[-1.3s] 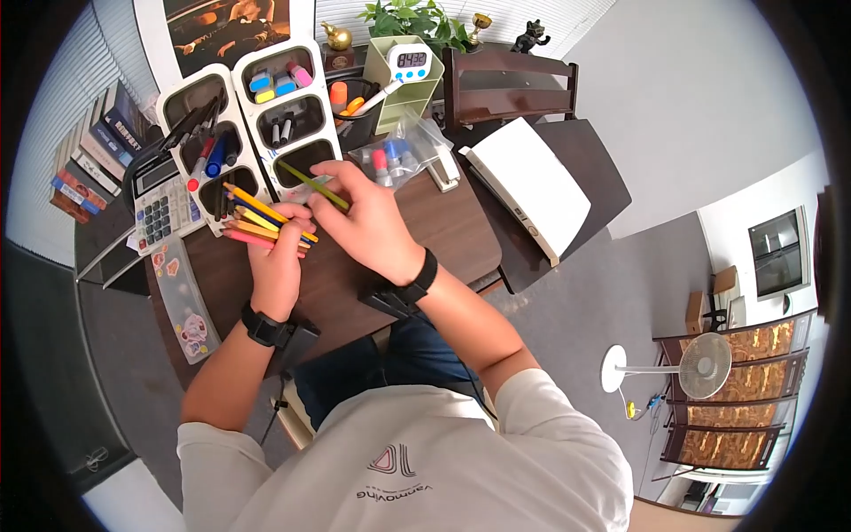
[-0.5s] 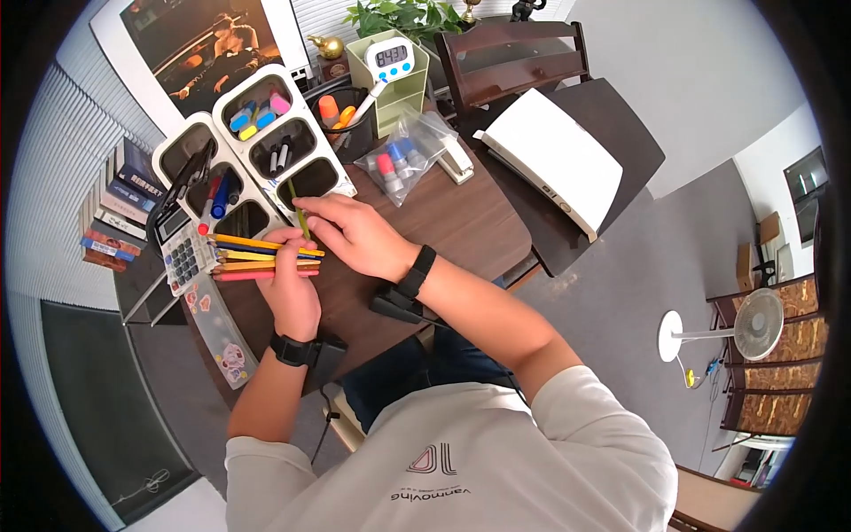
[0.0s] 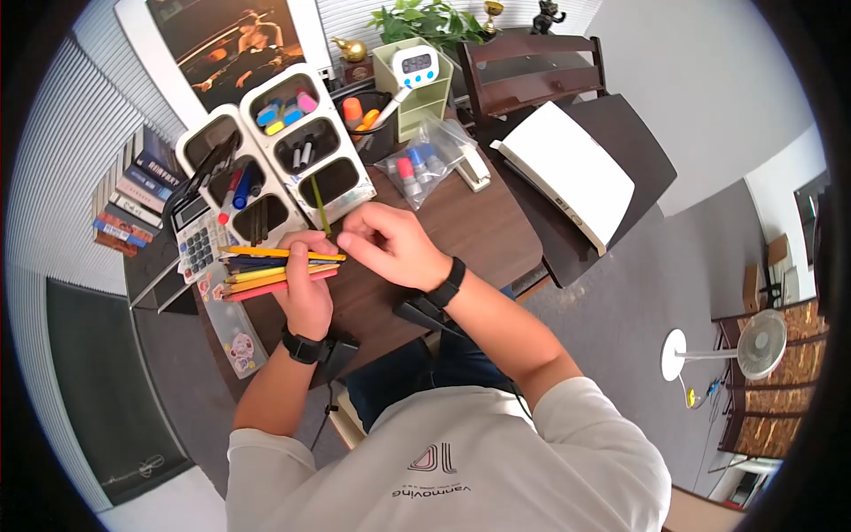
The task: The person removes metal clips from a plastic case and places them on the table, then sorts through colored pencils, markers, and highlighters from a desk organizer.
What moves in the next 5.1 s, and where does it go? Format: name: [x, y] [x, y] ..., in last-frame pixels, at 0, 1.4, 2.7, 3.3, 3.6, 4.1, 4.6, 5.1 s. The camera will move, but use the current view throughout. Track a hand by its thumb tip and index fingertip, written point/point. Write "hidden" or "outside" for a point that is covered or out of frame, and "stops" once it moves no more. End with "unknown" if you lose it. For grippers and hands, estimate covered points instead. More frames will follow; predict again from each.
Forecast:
bunch of colored pencils: [277, 270] [300, 289] [277, 286] [274, 259] [307, 271] [322, 268] [323, 268] [338, 263]
golden yellow pencil: [279, 253] [349, 195] [326, 203] stops
dark blue pencil: [277, 262] [345, 277] [322, 269] [363, 194] [367, 194] [340, 216] stops
left hand: [295, 246]/[317, 236] [331, 247]/[343, 250] [306, 244]/[315, 242] [304, 233]/[317, 243] [349, 253]/[355, 252] [362, 261]/[368, 263] [360, 258]/[366, 263] [370, 260]/[374, 266]
right hand: [345, 240]/[347, 233] [365, 210]/[364, 191] [361, 241]/[358, 231] [396, 201]/[399, 189] [372, 209]/[370, 189] [355, 244]/[341, 203] [352, 246]/[338, 207] [362, 235]/[341, 201]

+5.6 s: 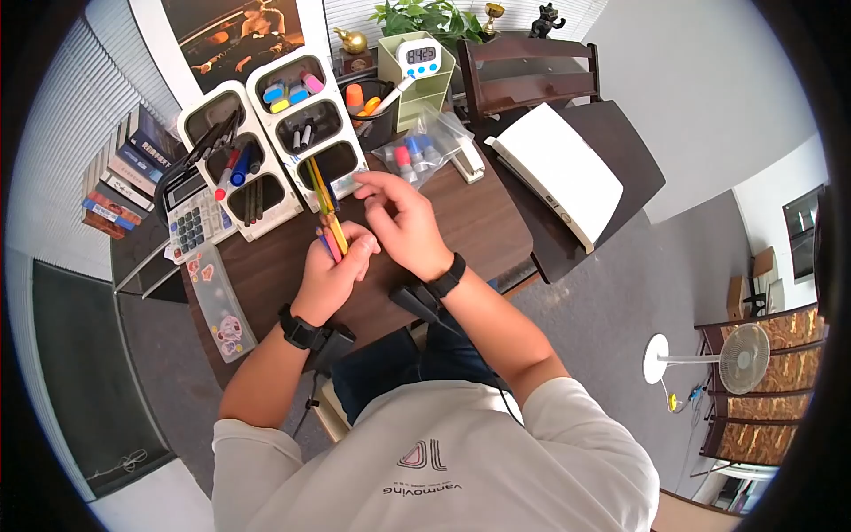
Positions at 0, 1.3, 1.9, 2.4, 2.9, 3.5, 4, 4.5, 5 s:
bunch of colored pencils: [332, 241] [349, 248] [349, 243] [368, 233] [372, 241] [331, 234] [329, 231] [313, 228] [286, 233]
light yellow pencil: [336, 233] [319, 173] [325, 175] [325, 175] [325, 175] [325, 175] [321, 159] [328, 169] [325, 173]
dark green pencil: hidden hidden hidden [383, 216] [360, 181] [307, 177] stops
light orange pencil: hidden hidden hidden [375, 215] [384, 231] [341, 219] [338, 217] [313, 209] [283, 217]
bright blue pencil: hidden hidden hidden hidden hidden hidden hidden [303, 234] [274, 238]
left hand: [369, 240]/[377, 248] [375, 245]/[377, 253] [371, 243]/[377, 253] [381, 241]/[393, 226] [382, 249]/[388, 246] [353, 237]/[367, 243] [354, 236]/[368, 239] [336, 220]/[352, 208] [309, 219]/[319, 219]
right hand: [366, 208]/[355, 180] [341, 193]/[346, 176] [380, 190]/[371, 182] [379, 264]/[381, 247] [401, 222]/[397, 198] [383, 199]/[377, 188] [357, 179]/[359, 161] [359, 162]/[362, 150] [355, 160]/[356, 147]

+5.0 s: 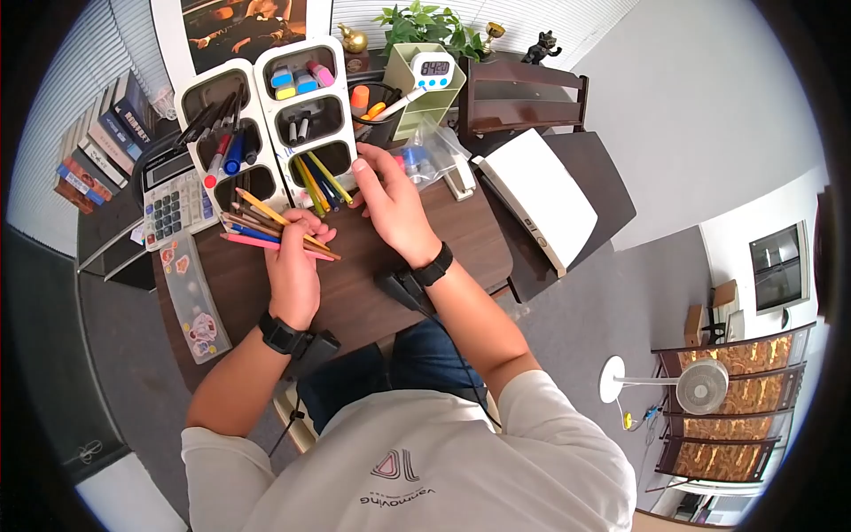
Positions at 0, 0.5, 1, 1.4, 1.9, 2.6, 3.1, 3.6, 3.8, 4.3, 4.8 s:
bunch of colored pencils: [275, 231] [283, 254] [321, 258] [293, 238] [291, 242] [292, 241] [314, 256] [307, 250] [302, 246] [306, 244] [324, 263]
light orange pencil: [273, 214] [276, 234] [371, 211] [340, 169] [324, 174] stops
dark brown pencil: hidden hidden [326, 245] [301, 229] [297, 235] [303, 236] [348, 254] [401, 206] [369, 189] [353, 200] [340, 177]
reddish brown pencil: [279, 238] [285, 254] [327, 254] [299, 237] [294, 240] [296, 240] [320, 252] [315, 244] [309, 241] [313, 242] [330, 258]
bright blue pencil: [262, 235] [272, 265] [317, 258] [293, 240] [288, 245] [291, 244] [315, 256] [309, 249] [304, 246] [304, 242] [328, 263]
pink pencil: [275, 247] [279, 271] [318, 268] [293, 250] [290, 256] [291, 256] [313, 267] [309, 260] [302, 257] [305, 255] [322, 270]
left hand: [301, 220]/[311, 221] [303, 234]/[318, 245] [347, 237]/[379, 231] [313, 217]/[344, 223] [313, 225]/[334, 241] [317, 228]/[333, 251] [333, 234]/[364, 251] [332, 222]/[360, 233] [325, 220]/[355, 230] [329, 224]/[353, 239] [346, 241]/[380, 257]
right hand: [358, 164]/[357, 151] [360, 232]/[362, 224] [428, 248]/[422, 233] [372, 208]/[367, 186] [344, 214]/[334, 191] [342, 221]/[330, 194] [379, 282]/[374, 270] [433, 230]/[435, 209] [377, 204]/[376, 181] [355, 205]/[345, 185] [388, 284]/[383, 271]

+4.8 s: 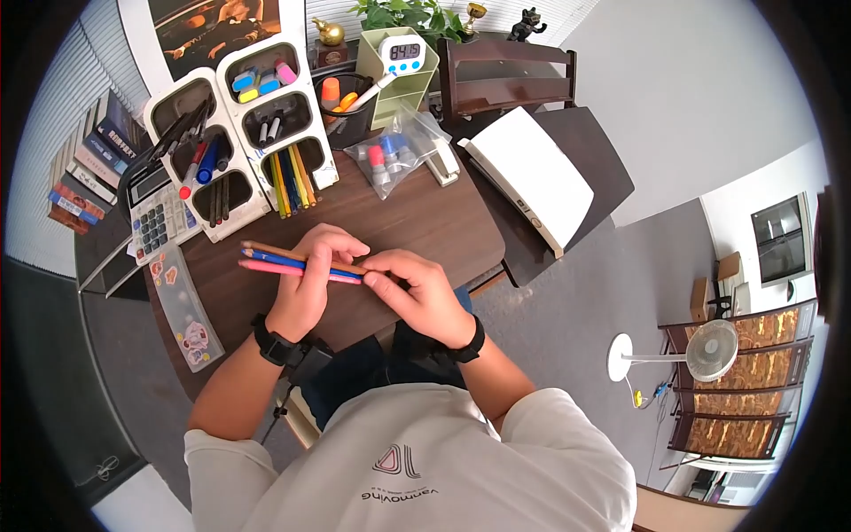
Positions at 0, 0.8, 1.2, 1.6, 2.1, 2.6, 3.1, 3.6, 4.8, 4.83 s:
bunch of colored pencils: [300, 263] [291, 250] [278, 251] [296, 265] hidden hidden hidden hidden [297, 173] [297, 173]
reddish brown pencil: [306, 258] [311, 175] [312, 173] [312, 173] [312, 173] hidden hidden hidden hidden hidden
bright blue pencil: [300, 265] [298, 246] [288, 244] [303, 263] [353, 186] [317, 172] stops
pink pencil: [299, 271] [296, 253] [286, 254] [293, 268] [299, 259] [299, 256] [307, 255] [318, 190] [304, 169] [304, 169]
left hand: [319, 240]/[359, 252] [323, 227]/[332, 255] [315, 225]/[333, 252] [298, 235]/[349, 250] [331, 234]/[349, 247] [340, 243]/[344, 245] [323, 228]/[348, 239] [318, 222]/[330, 221] [305, 229]/[327, 210] [311, 228]/[329, 209]
right hand: [370, 279]/[364, 266] [333, 204]/[326, 178] [344, 213]/[335, 187] [362, 287]/[359, 272] [384, 213]/[383, 188] [343, 208]/[330, 177] [372, 282]/[367, 262] [348, 225]/[346, 202] [221, 251]/[205, 231] [225, 234]/[211, 215]

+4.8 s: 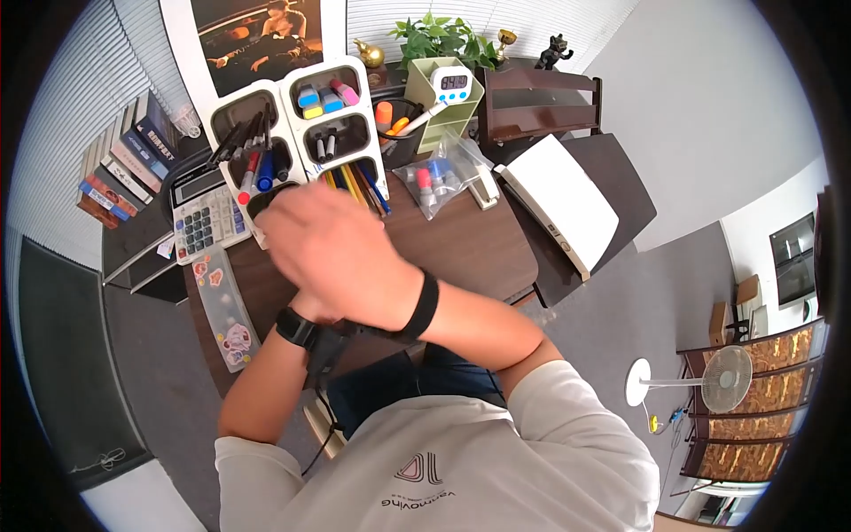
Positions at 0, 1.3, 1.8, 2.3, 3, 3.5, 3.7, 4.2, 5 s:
bunch of colored pencils: [356, 188] [343, 199] [340, 198] [398, 240] [485, 259] [397, 273] [386, 255] [388, 255] [355, 267]
light orange pencil: hidden hidden hidden hidden hidden hidden hidden [386, 250] [414, 221]
bright blue pencil: [374, 188] hidden [337, 186] [397, 236] hidden hidden hidden hidden hidden
pink pencil: [362, 185] hidden [333, 194] [391, 239] hidden hidden hidden hidden hidden
left hand: [366, 242]/[381, 226] [317, 210]/[353, 208] [334, 206]/[366, 199] [392, 257]/[422, 250] [388, 249]/[396, 232] [423, 288]/[424, 255] [385, 245]/[399, 245] [358, 233]/[376, 233] [335, 246]/[348, 244]
right hand: [290, 240]/[278, 221] [361, 177]/[374, 164] [345, 253]/[340, 212] [438, 281]/[433, 259] [436, 255]/[438, 247] [395, 287]/[394, 265] [390, 288]/[393, 256] [405, 275]/[408, 255] [420, 246]/[429, 230]

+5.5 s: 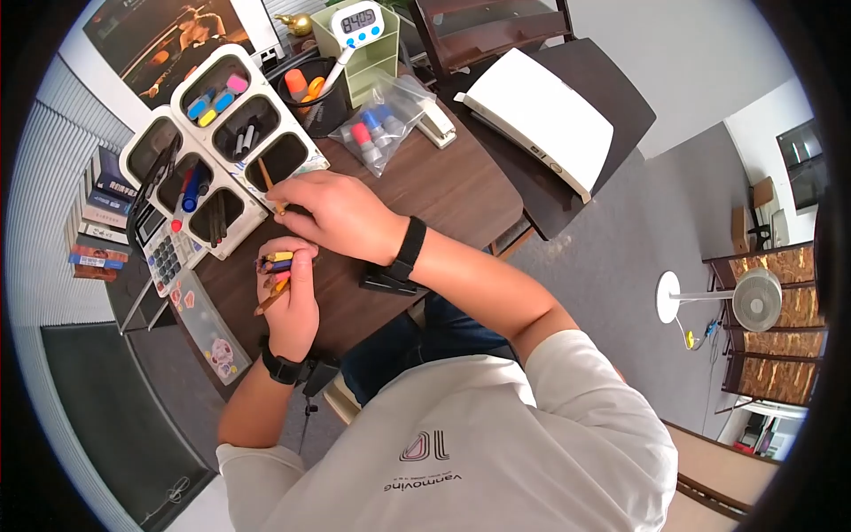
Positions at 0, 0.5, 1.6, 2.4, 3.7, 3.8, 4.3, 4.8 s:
bunch of colored pencils: [277, 275] [259, 263] [263, 263] [257, 267] [255, 261] [253, 258] [246, 266] [249, 267]
light yellow pencil: [279, 257] [260, 245] [283, 179] [271, 186] stops
dark green pencil: hidden hidden [268, 247] [260, 248] [318, 187] [318, 176] [281, 206] [281, 205]
left hand: [302, 251]/[306, 249] [280, 246]/[285, 236] [287, 245]/[292, 232] [275, 246]/[287, 235] [272, 238]/[288, 223] [268, 234]/[285, 221] [257, 239]/[268, 221] [260, 242]/[274, 219]
right hand: [286, 216]/[277, 196] [301, 222]/[287, 194] [304, 205]/[292, 187] [329, 224]/[316, 203] [341, 188]/[342, 177] [342, 183]/[340, 171] [295, 202]/[282, 183] [296, 209]/[275, 191]

